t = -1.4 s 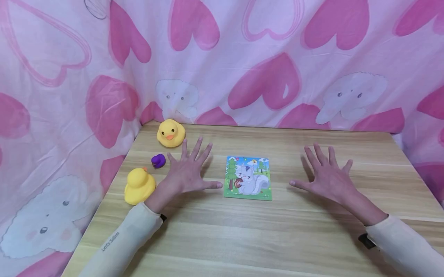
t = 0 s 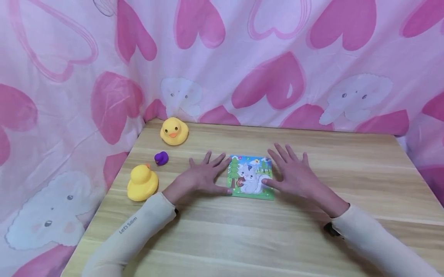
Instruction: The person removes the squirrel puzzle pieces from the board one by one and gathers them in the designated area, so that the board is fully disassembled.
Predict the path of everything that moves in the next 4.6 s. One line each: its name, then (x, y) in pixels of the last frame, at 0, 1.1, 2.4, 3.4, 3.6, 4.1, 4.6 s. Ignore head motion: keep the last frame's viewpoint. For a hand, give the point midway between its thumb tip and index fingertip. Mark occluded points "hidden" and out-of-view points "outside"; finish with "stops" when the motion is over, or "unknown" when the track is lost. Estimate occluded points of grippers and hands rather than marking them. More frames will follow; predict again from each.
puzzle piece with green treetop and sky: (239, 166) (240, 165) (241, 164) (240, 162) (243, 160) (266, 151) (279, 148)
right hand: (267, 166) (239, 170) (239, 167) (240, 163) (244, 160) (268, 150) (282, 148)

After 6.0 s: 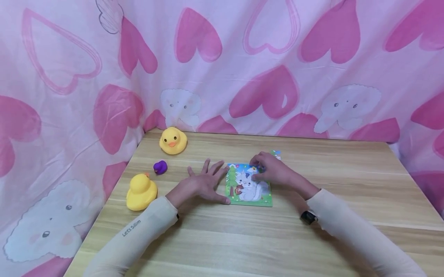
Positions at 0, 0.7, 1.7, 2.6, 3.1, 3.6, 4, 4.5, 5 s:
puzzle piece with blue sky and sun: (248, 172) (249, 172) (247, 172) (251, 168) (277, 156) (289, 156) (290, 156) (289, 156) hidden
right hand: (253, 172) (249, 177) (249, 175) (254, 169) (281, 158) (294, 157) (294, 157) (290, 155) (270, 167)

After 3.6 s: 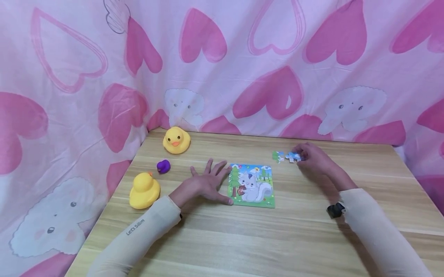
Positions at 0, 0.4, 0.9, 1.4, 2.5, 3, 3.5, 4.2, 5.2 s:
puzzle piece with small trees: (264, 175) (264, 175) (264, 175) (264, 175) (264, 175) (265, 174) (264, 172) (292, 160) (313, 160)
right hand: (298, 158) (297, 159) (294, 157) (273, 168) (263, 178) (264, 175) (266, 172) (295, 160) (317, 160)

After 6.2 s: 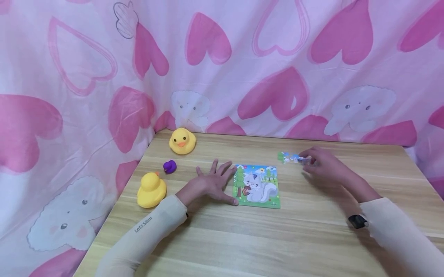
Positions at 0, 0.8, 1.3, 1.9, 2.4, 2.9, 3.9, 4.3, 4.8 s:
puzzle piece with tree and squirrel cheek: (245, 185) (245, 185) (245, 185) (245, 183) (243, 182) (244, 180) (283, 167) (285, 169) (285, 170)
right hand: (304, 163) (257, 182) (245, 186) (244, 187) (243, 186) (243, 185) (281, 170) (284, 172) (285, 172)

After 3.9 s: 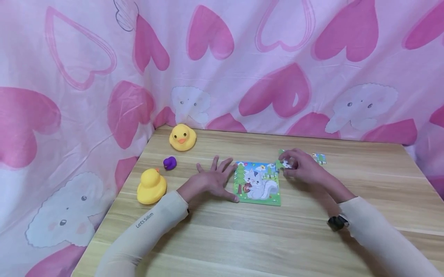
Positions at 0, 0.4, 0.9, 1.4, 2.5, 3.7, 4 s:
right hand: (282, 168) (285, 169) (286, 170) (273, 172) (258, 182) (259, 181) (262, 178)

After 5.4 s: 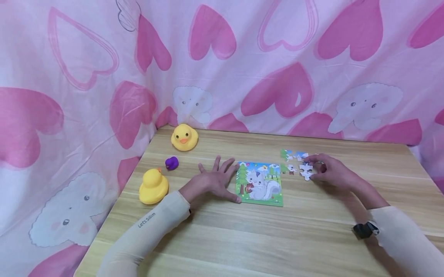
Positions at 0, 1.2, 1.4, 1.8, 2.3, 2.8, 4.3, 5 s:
puzzle piece with squirrel tail: (272, 185) (272, 185) (272, 185) (272, 185) (272, 184) (271, 182) (321, 174) (324, 173)
right hand: (309, 170) (288, 170) (280, 178) (271, 185) (270, 186) (272, 185) (325, 175) (328, 174)

